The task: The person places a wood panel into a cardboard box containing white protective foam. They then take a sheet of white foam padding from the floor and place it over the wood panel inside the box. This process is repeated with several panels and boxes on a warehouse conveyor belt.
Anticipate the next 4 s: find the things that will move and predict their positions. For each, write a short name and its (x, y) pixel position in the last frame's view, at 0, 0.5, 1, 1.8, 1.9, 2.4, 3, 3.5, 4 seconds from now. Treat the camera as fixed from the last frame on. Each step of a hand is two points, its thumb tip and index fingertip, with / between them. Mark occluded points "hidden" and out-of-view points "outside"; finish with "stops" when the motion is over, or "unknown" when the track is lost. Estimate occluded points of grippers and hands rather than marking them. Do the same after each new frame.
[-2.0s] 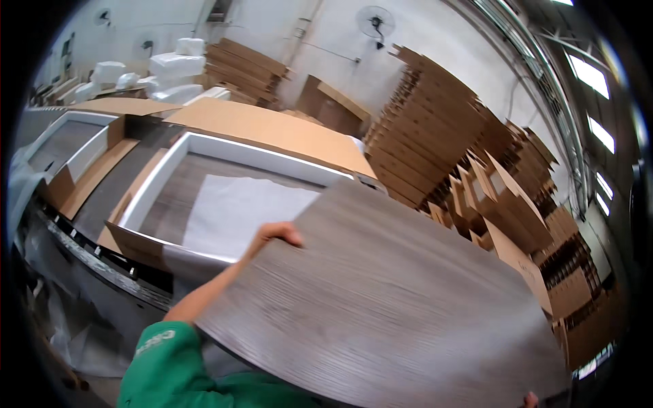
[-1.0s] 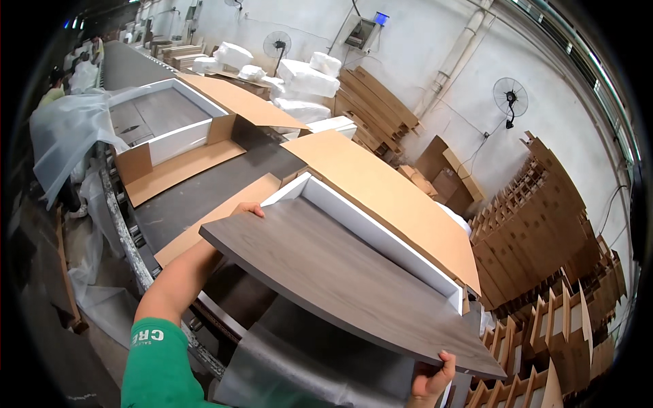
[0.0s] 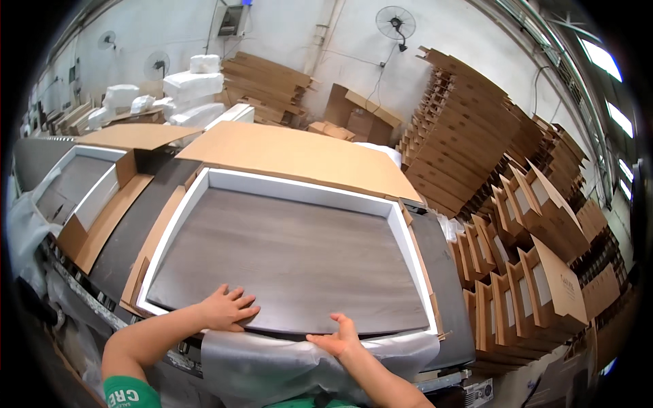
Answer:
foam-lined cardboard box: (556, 288) (556, 288) (556, 288) (556, 288) (556, 288) (556, 288) (556, 288) (576, 305) (566, 299)
left hand: (243, 330)/(258, 309) (231, 318)/(235, 312) (341, 380)/(336, 352) outside/(406, 403) outside/(414, 405) (450, 400)/(445, 393) (537, 311)/(531, 316) (550, 297)/(547, 299) (534, 281)/(531, 283)
right hand: (329, 316)/(319, 327) (413, 297)/(402, 293) (468, 366)/(465, 365) outside outside (483, 400)/(479, 399) (508, 390)/(503, 391) (506, 404)/(502, 405) (508, 392)/(505, 393)

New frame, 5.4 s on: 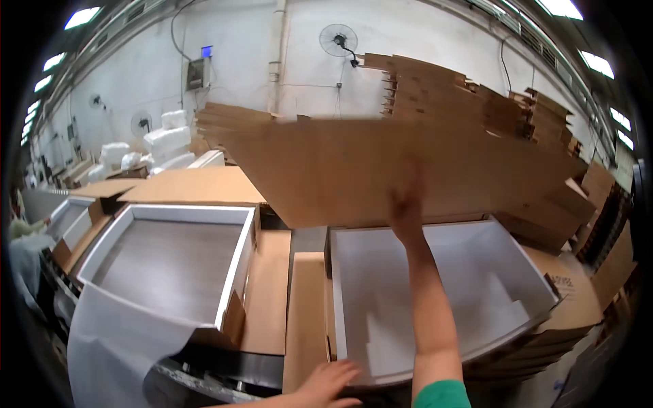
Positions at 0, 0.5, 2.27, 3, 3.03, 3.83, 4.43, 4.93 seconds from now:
foam-lined cardboard box: (434, 291) (416, 259) (423, 294) (358, 329) (355, 331) (126, 379) stops
left hand: (358, 396)/(359, 372) (353, 404)/(361, 392) (317, 404)/(338, 389) (329, 398)/(337, 374) (330, 399)/(336, 375) outside outside outside
right hand: (395, 191)/(411, 168) (348, 233)/(353, 216) (411, 374)/(411, 352) (473, 348)/(483, 348) (473, 346)/(483, 346) (354, 328)/(359, 318) (379, 353)/(382, 342) (394, 375)/(403, 363)

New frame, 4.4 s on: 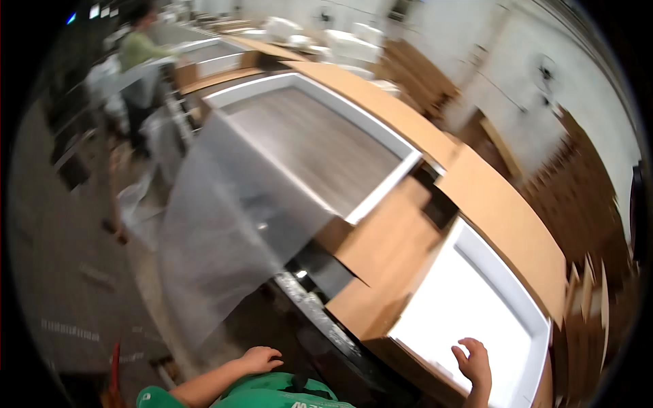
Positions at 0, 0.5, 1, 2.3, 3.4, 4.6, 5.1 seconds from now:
foam-lined cardboard box: (469, 321) (469, 321) (469, 321) (490, 348) (486, 346) (468, 330) outside
left hand: (281, 365)/(279, 358) (305, 358)/(306, 351) (317, 359)/(315, 354) (365, 325)/(363, 323) (359, 319)/(362, 311) (409, 359)/(399, 357) (328, 351)/(324, 351)
right hand: (454, 351)/(462, 344) (459, 375)/(471, 371) (456, 333)/(460, 328) (453, 382)/(454, 391) (447, 385)/(452, 390) (447, 407)/outside (447, 367)/(447, 364)

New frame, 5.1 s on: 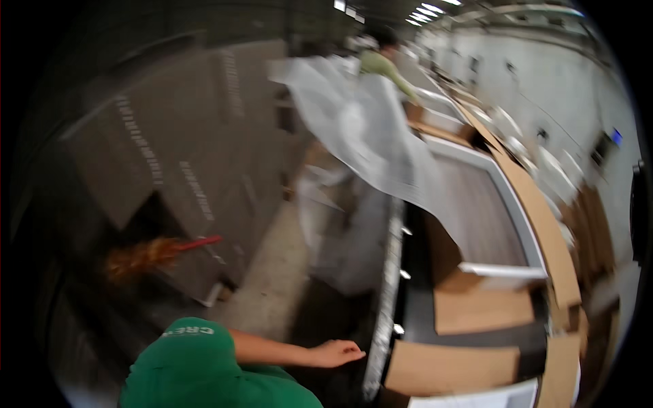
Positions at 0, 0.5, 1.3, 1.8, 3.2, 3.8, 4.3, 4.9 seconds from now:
gray wood-grain panel: hidden (76, 386) (76, 386) (79, 395) outside outside outside outside
left hand: (362, 355)/(358, 355) (273, 301)/(278, 300) (128, 357)/(121, 355) (139, 403)/(126, 395) outside outside outside (482, 373)/(483, 375)
right hand: outside (409, 359)/(417, 356) (186, 344)/(185, 340) (124, 345)/(123, 342) (141, 372)/(156, 377) (97, 394)/(108, 407) unknown

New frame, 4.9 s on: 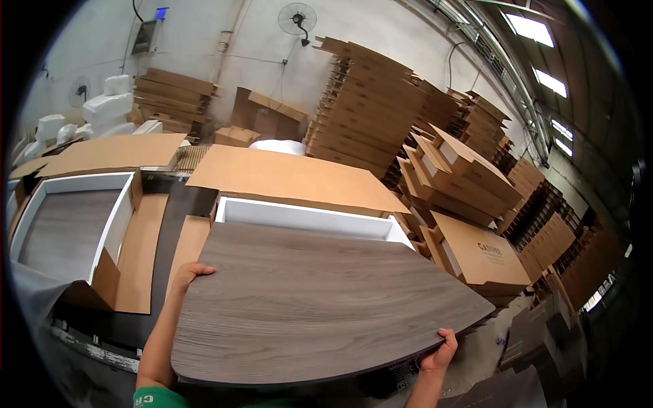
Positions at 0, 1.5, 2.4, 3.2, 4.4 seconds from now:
gray wood-grain panel: (316, 301) (310, 275) (313, 274) (289, 284) (289, 284)
left hand: (211, 270)/(214, 268) (284, 351)/(284, 321) (277, 333)/(275, 311) (251, 349)/(254, 339) (185, 393)/(183, 395)
right hand: (443, 329)/(440, 316) (391, 304)/(381, 305) (373, 298)/(369, 303) (393, 322)/(385, 317) (373, 287)/(369, 284)

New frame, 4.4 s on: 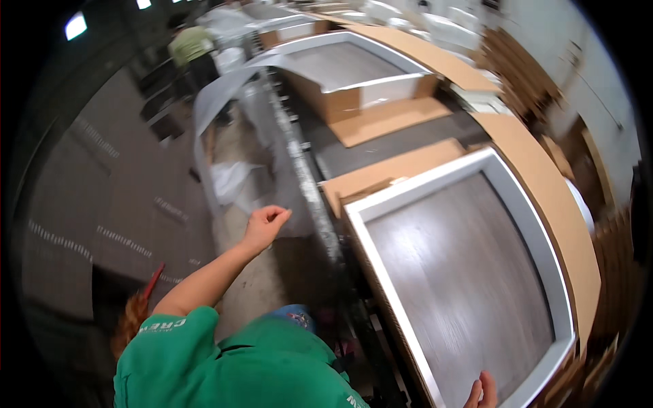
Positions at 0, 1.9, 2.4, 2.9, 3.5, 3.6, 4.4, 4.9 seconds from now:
white foam padding sheet: (233, 184) (233, 184) (235, 190) (234, 179) (216, 192) (216, 190) (287, 265) (396, 225)
left hand: (287, 214)/(286, 214) (229, 200)/(230, 202) (223, 202)/(225, 202) (234, 196)/(231, 201) (238, 217)/(240, 218) (232, 212)/(237, 213) (280, 181)/(280, 189) (467, 27)/(467, 31)
right hand: (480, 381)/(484, 374) (222, 125)/(224, 120) (282, 173)/(280, 183) (234, 172)/(228, 183) (243, 214)/(244, 217) (251, 228)/(254, 228) (337, 368)/(341, 360) (480, 405)/(505, 401)

